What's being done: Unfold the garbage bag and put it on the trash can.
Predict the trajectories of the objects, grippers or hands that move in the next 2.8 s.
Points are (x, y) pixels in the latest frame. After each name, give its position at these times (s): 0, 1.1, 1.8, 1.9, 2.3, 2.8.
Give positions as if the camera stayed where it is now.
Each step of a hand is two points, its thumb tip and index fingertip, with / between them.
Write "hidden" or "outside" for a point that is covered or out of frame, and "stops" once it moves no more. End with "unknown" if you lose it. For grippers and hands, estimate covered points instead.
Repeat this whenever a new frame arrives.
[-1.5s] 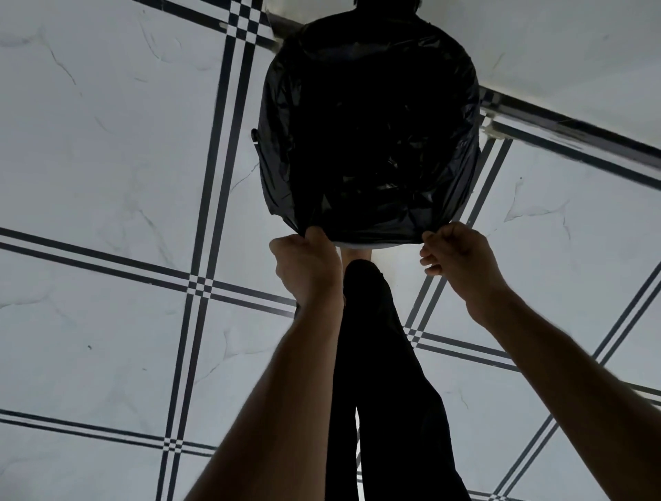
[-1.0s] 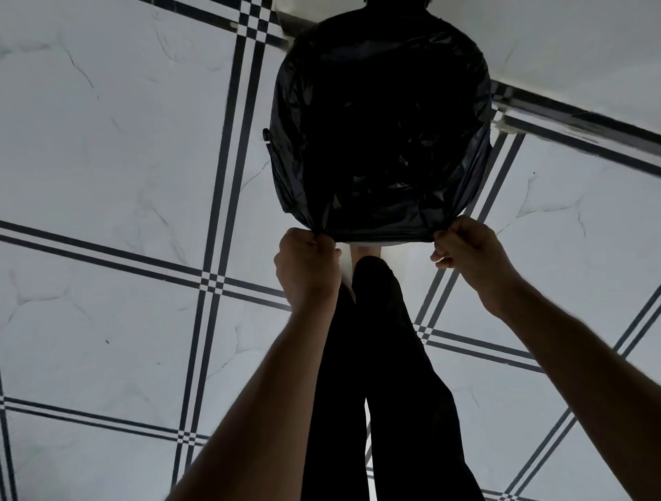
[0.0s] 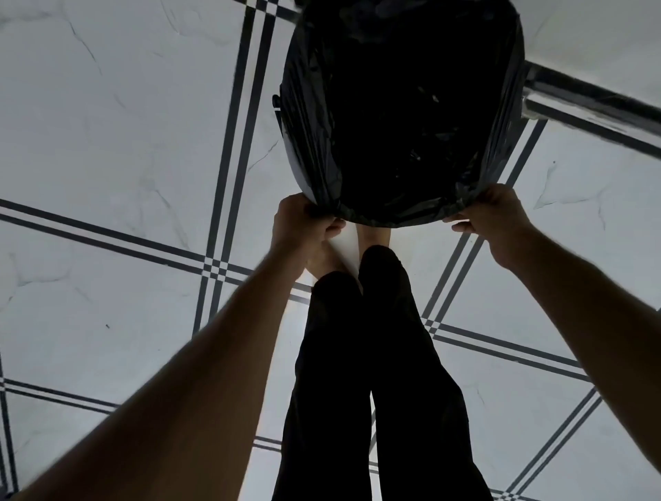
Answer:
left hand: (336, 222)/(334, 215) (281, 151)/(277, 163) (282, 168)/(278, 157) (276, 167)/(277, 154) (286, 170)/(304, 173) (306, 196)/(323, 190)
right hand: (449, 199)/(446, 198) (487, 167)/(477, 164) (483, 168)/(485, 173) (483, 173)/(493, 174) (485, 179)/(463, 178) (471, 190)/(455, 182)

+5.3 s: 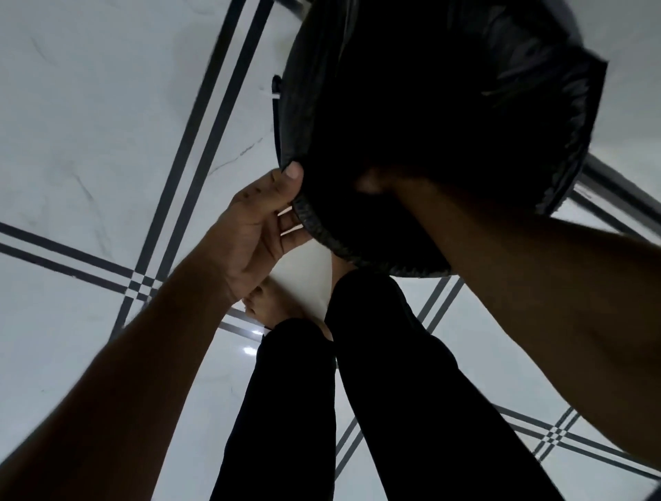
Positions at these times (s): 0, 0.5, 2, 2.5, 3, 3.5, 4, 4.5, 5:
black garbage bag: (434, 126) (435, 119) (437, 116) (430, 117) (424, 114) (432, 95) (427, 121) (414, 124) (426, 110)
left hand: (297, 174)/(320, 169) (243, 154)/(306, 176) outside outside outside (319, 0)/(326, 6) (306, 28)/(321, 32) outside/(288, 20) (258, 172)/(263, 174)
right hand: (342, 181)/(352, 160) (400, 124)/(402, 104) (564, 3)/(545, 34) outside/(553, 31) outside/(555, 17) (552, 53)/(548, 41) (359, 162)/(368, 124) (329, 175)/(329, 163) (526, 105)/(518, 57)

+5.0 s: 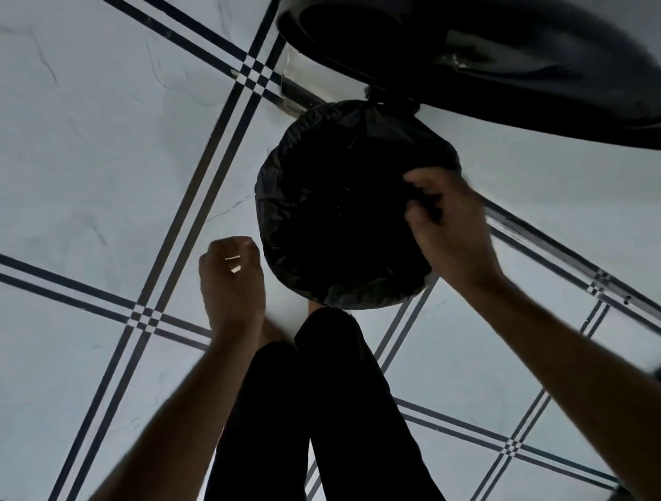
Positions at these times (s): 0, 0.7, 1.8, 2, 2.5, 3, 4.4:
black garbage bag: (356, 204) (357, 203) (360, 203) (361, 203) (361, 203) (363, 204) (370, 205)
left hand: (247, 242)/(250, 241) (247, 206)/(271, 217) (243, 245)/(283, 255) (245, 248)/(291, 258) (251, 259)/(290, 261) (261, 268)/(302, 275) (269, 176)/(259, 175)
right hand: (414, 205)/(408, 176) (471, 165)/(445, 179) (462, 238)/(440, 235) (465, 244)/(434, 241) (458, 250)/(423, 251) (427, 281)/(397, 273) (465, 244)/(449, 260)

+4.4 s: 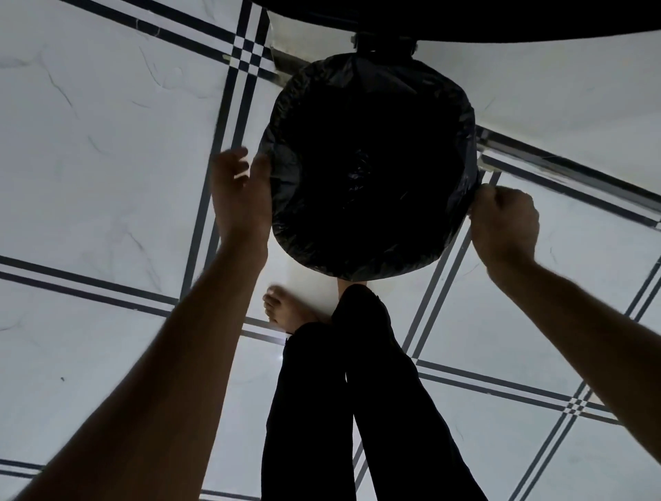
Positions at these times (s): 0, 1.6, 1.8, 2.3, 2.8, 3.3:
black garbage bag: (370, 166) (375, 162) (372, 167) (426, 230) (426, 230) hidden
black trash can lid: (454, 18) (454, 18) (454, 18) (454, 18) (431, 100) (375, 172)
left hand: (265, 155)/(256, 156) (264, 92)/(289, 122) (256, 112)/(278, 139) (182, 42)/(223, 39) (272, 109)/(268, 70) (301, 242)/(273, 206)
right hand: (490, 194)/(474, 214) (495, 95)/(483, 103) (477, 130)/(466, 137) (614, 89)/(589, 83) (607, 154)/(600, 132) (447, 279)/(457, 229)

